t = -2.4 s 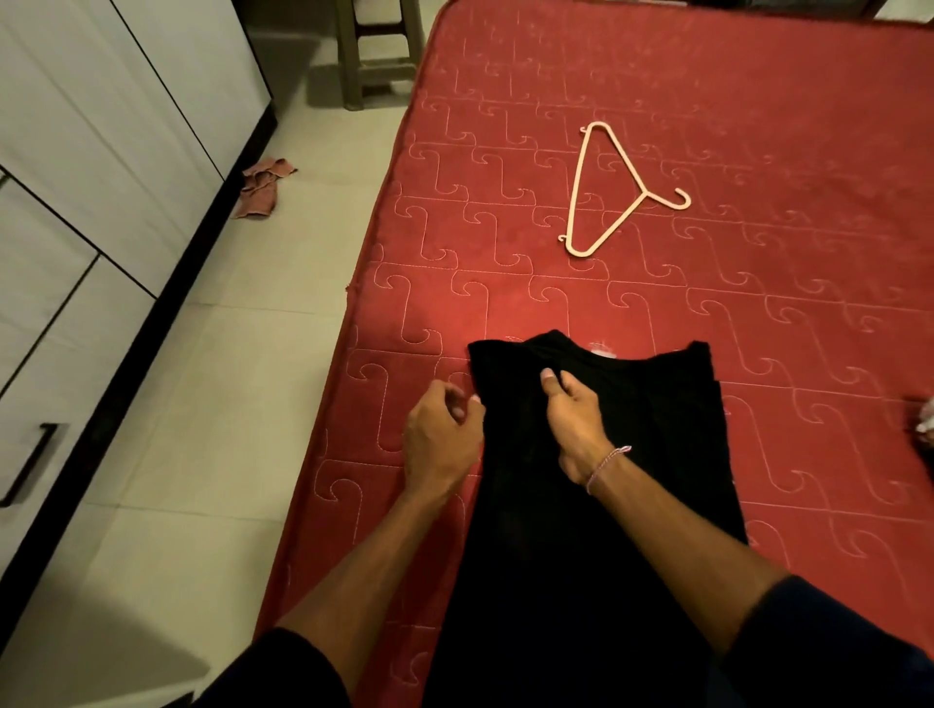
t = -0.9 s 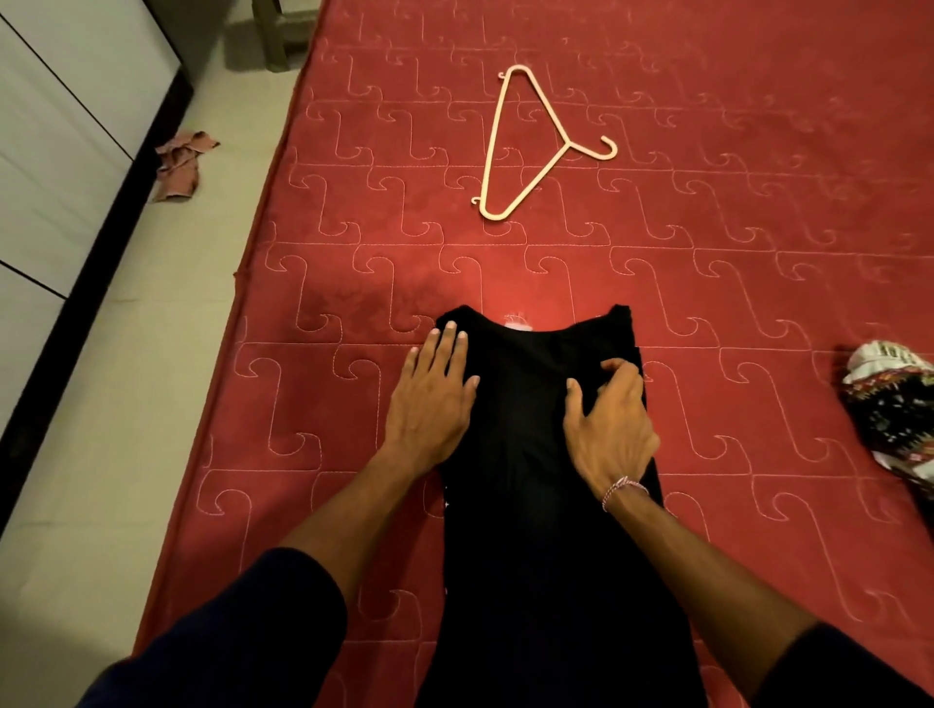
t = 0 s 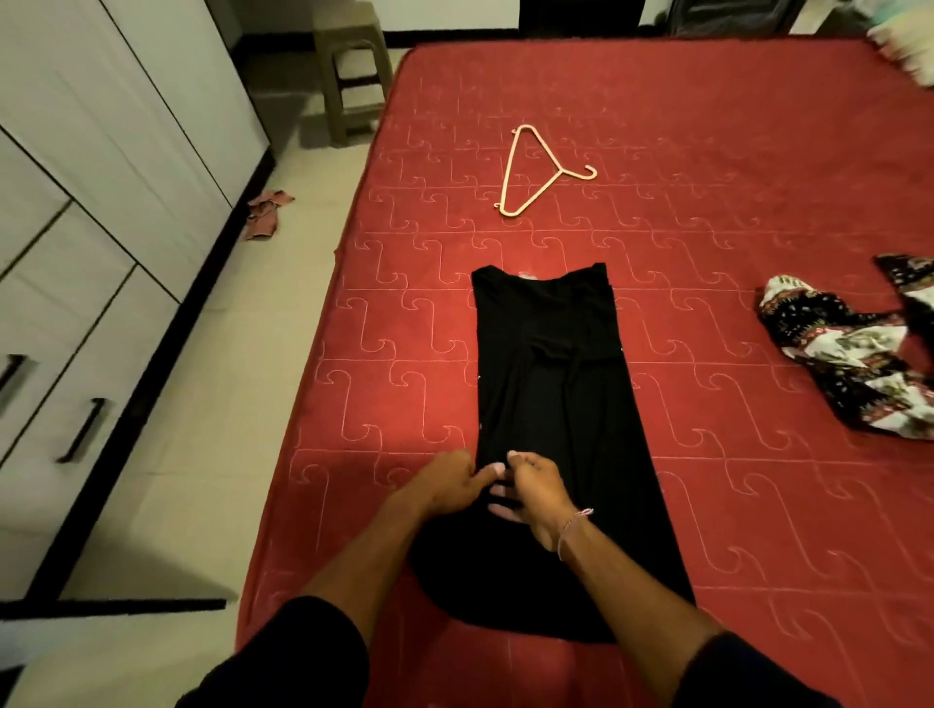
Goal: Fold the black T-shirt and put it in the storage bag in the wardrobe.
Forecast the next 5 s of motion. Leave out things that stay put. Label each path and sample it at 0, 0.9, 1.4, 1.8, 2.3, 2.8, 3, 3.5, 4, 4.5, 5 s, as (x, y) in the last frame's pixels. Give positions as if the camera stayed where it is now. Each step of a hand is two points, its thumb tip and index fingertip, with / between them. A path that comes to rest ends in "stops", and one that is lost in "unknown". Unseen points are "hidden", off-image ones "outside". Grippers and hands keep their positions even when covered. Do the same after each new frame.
black T-shirt: (555, 431) (567, 452) (571, 454) (574, 454) (561, 449) (555, 422) (557, 410) (558, 390) stops
left hand: (501, 472)/(479, 487) (498, 551)/(478, 563) (499, 609)/(484, 590) (502, 603)/(473, 587) (503, 407)/(500, 392) (523, 381)/(509, 355) (528, 359)/(509, 347) (517, 321)/(510, 299) (517, 292)/(499, 278) (496, 286)/(470, 277) (477, 288)/(478, 280)
right hand: (510, 455)/(497, 463) (539, 556)/(516, 558) (567, 574)/(576, 594) (569, 575)/(600, 561) (535, 397)/(545, 395) (553, 355)/(553, 359) (553, 321)/(558, 346) (579, 301)/(571, 310) (590, 304)/(574, 275) (575, 308)/(589, 285) (472, 271)/(495, 276)

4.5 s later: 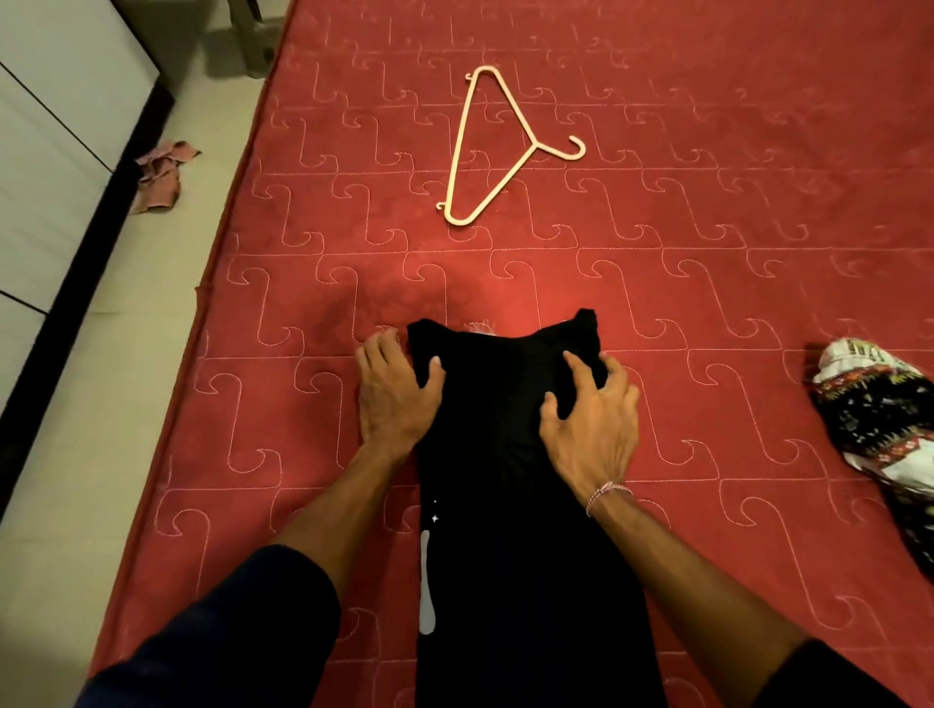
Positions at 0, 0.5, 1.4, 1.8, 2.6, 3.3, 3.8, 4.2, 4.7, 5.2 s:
black T-shirt: (522, 518) (524, 513) (519, 513) (523, 523) (523, 526) (532, 529) (529, 526) (523, 528) (521, 529) (526, 552)
left hand: (434, 356)/(396, 338) (407, 355)/(408, 340) (420, 353)/(409, 350) (491, 395)/(474, 359) (549, 444)/(477, 351) (554, 404)/(541, 374) (525, 386)/(537, 382) (502, 364)/(504, 387) (442, 359)/(443, 373) (476, 451)/(481, 416)
right hand: (550, 395)/(572, 356) (397, 331)/(435, 331) (481, 363)/(505, 334) (543, 370)/(567, 340) (550, 393)/(569, 394) (594, 388)/(605, 383) (557, 389)/(572, 391) (495, 436)/(499, 386) (484, 502)/(472, 469) (485, 521)/(481, 481)

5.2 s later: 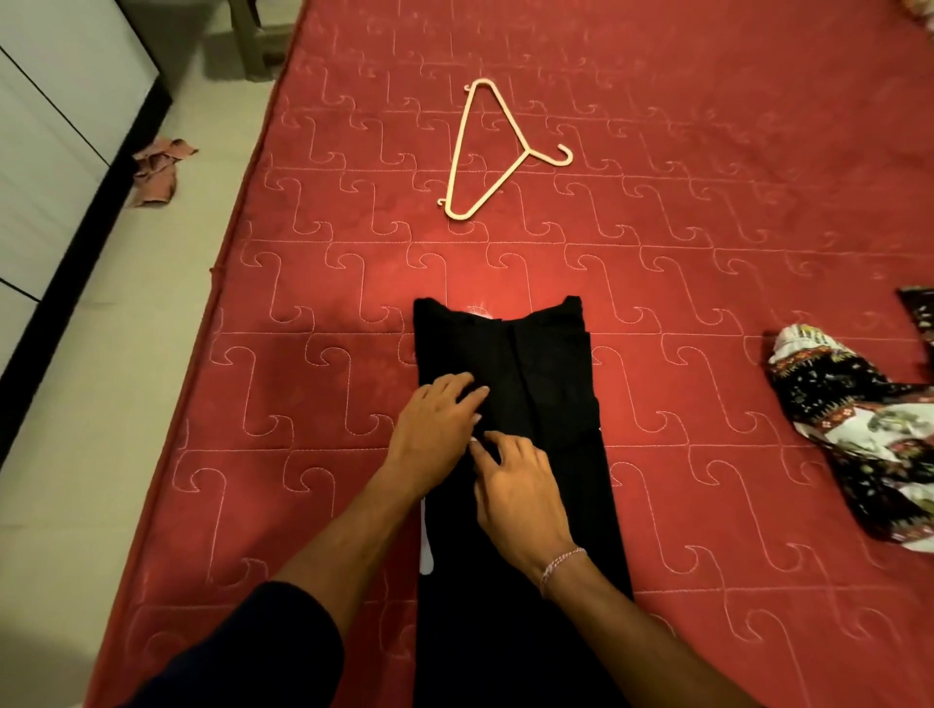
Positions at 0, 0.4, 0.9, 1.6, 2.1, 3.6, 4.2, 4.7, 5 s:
black T-shirt: (518, 508) (519, 572) (543, 647) (547, 685) outside (523, 568) (533, 692) outside (533, 659)
left hand: (473, 420)/(478, 389) (492, 547)/(505, 497) outside outside outside outside/(462, 631) outside outside (414, 684)/(417, 693)
right hand: (482, 479)/(478, 445) (510, 598)/(508, 542) outside outside outside outside/(601, 637) outside outside (669, 656)/(653, 657)

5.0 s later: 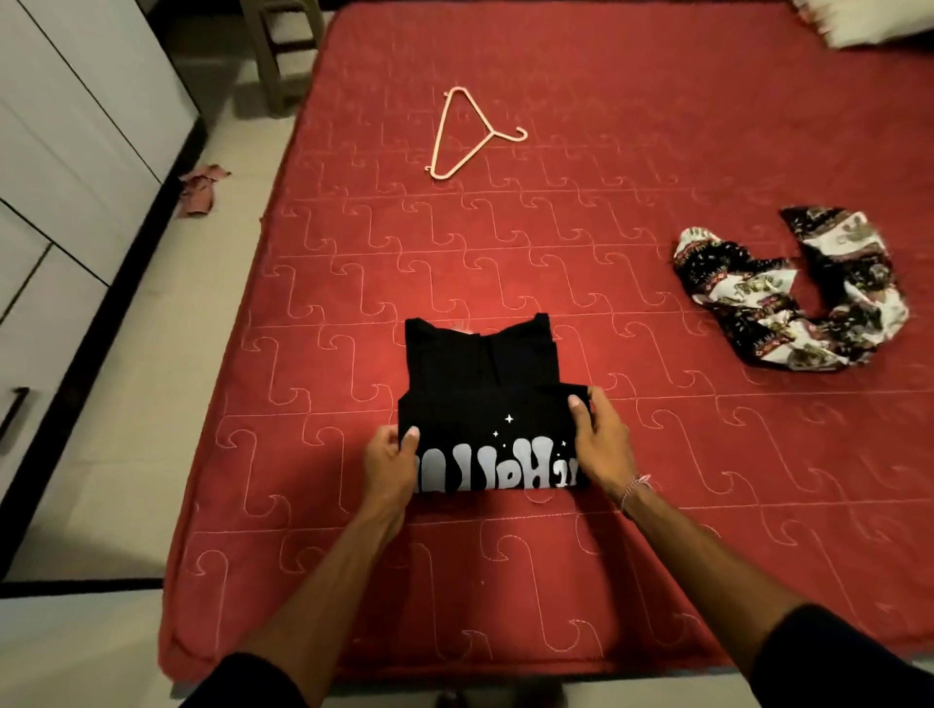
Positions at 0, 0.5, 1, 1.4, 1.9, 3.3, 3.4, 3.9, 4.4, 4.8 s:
black T-shirt: (489, 409) (487, 400) (486, 399) (485, 403) (487, 394) (486, 378) (486, 379) (487, 380) (502, 351) (532, 316)
left hand: (411, 427)/(414, 438) (418, 425)/(403, 412) (494, 488)/(463, 413) (438, 494)/(449, 433) (440, 427)/(432, 418) (469, 363)/(435, 328) (466, 361)/(431, 331) (428, 357)/(401, 376) (472, 321)/(463, 325) (440, 277)/(465, 303)
right hand: (577, 398)/(569, 406) (563, 397)/(568, 391) (499, 486)/(521, 409) (542, 488)/(528, 424) (556, 441)/(555, 434) (498, 362)/(525, 329) (497, 360)/(523, 329) (493, 363)/(510, 338) (440, 352)/(464, 329) (538, 307)/(532, 291)

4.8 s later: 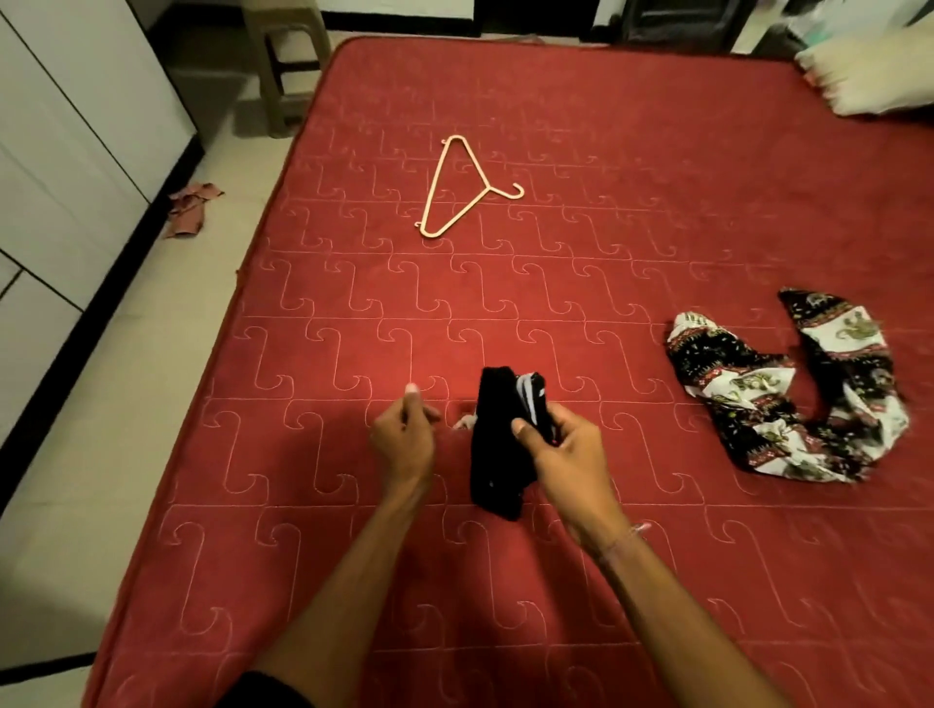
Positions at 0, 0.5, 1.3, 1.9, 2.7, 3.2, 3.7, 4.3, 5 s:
black T-shirt: (508, 438) (545, 507) (446, 484) outside hidden hidden hidden hidden hidden
left hand: (411, 383)/(438, 413) (467, 457)/(476, 484) (336, 422)/(338, 474) outside unknown
right hand: (516, 429)/(510, 410) (611, 481)/(597, 488) (529, 425)/(537, 452) outside unknown

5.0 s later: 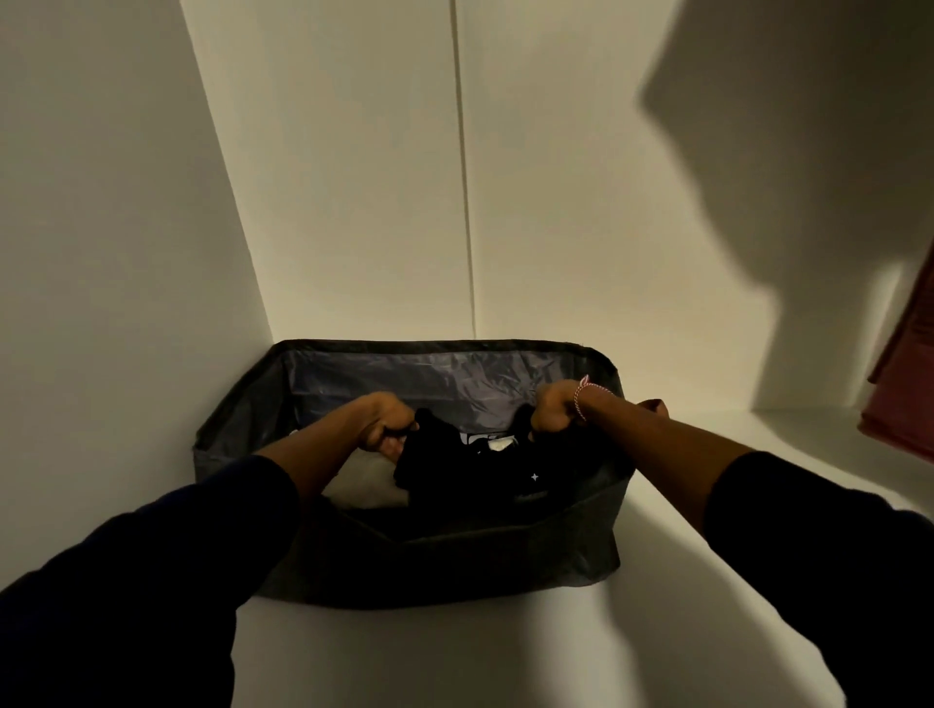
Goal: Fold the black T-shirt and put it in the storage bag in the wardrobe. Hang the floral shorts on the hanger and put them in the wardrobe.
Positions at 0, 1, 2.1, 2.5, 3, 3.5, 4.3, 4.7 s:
left hand: (410, 431)/(417, 443) (468, 413)/(428, 406) (548, 426)/(546, 423) (609, 456)/(600, 415) outside unknown
right hand: (532, 422)/(542, 423) (585, 362)/(595, 349) (602, 358)/(584, 347) (661, 425)/(638, 388) outside unknown

